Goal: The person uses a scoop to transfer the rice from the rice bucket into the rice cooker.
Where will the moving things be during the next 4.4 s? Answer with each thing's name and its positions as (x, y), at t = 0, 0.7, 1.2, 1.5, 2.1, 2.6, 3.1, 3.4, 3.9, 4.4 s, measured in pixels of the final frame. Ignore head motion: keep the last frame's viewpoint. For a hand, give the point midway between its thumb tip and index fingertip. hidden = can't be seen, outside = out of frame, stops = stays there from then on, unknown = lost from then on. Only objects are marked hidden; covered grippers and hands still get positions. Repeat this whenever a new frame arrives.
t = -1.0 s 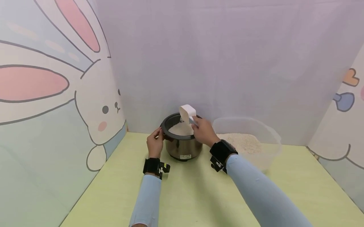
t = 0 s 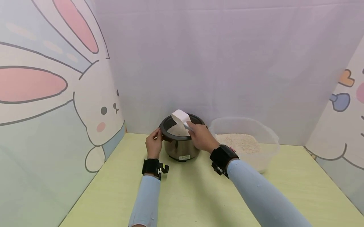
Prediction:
white rice scoop with blue-gray handle: (181, 118) (182, 124) (194, 116) (207, 115) (226, 120) (229, 137) (227, 141) (228, 144) stops
right hand: (190, 127) (195, 132) (209, 126) (221, 124) (238, 130) (238, 141) (235, 145) (235, 148) (236, 150) (233, 152)

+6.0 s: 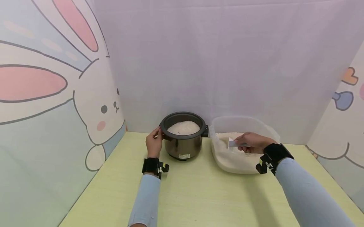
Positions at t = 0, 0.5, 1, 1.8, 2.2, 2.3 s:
white rice scoop with blue-gray handle: (230, 143) (228, 137) (233, 128) (222, 111) (213, 109) (210, 109)
right hand: (236, 143) (240, 137) (244, 129) (233, 115) (222, 114) (219, 114)

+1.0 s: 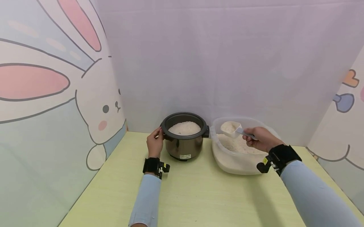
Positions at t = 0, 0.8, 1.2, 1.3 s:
white rice scoop with blue-gray handle: (234, 129) (223, 112) (214, 109) (211, 110)
right hand: (245, 130) (234, 116) (223, 115) (220, 115)

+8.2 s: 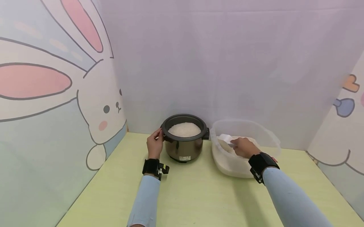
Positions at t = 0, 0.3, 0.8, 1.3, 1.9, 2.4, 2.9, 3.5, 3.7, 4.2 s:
white rice scoop with blue-gray handle: (226, 139) (226, 145) (226, 148) (229, 147) (227, 138) (229, 133) (234, 126) (222, 120) (217, 119) (205, 114)
right hand: (234, 145) (232, 151) (230, 152) (235, 148) (238, 139) (241, 135) (245, 130) (233, 123) (227, 122) (213, 121)

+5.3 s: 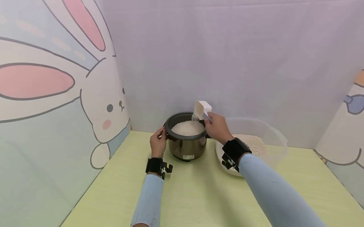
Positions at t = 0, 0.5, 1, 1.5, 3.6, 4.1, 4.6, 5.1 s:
white rice scoop with blue-gray handle: hidden (195, 114) (194, 116) (200, 118) (258, 146) (254, 149) (249, 153) (235, 151)

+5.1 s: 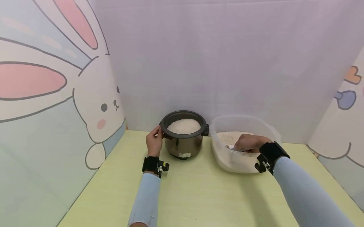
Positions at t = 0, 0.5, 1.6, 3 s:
white rice scoop with blue-gray handle: (231, 148) (230, 144) (229, 135) (224, 109)
right hand: (236, 151) (236, 144) (242, 133) (235, 111)

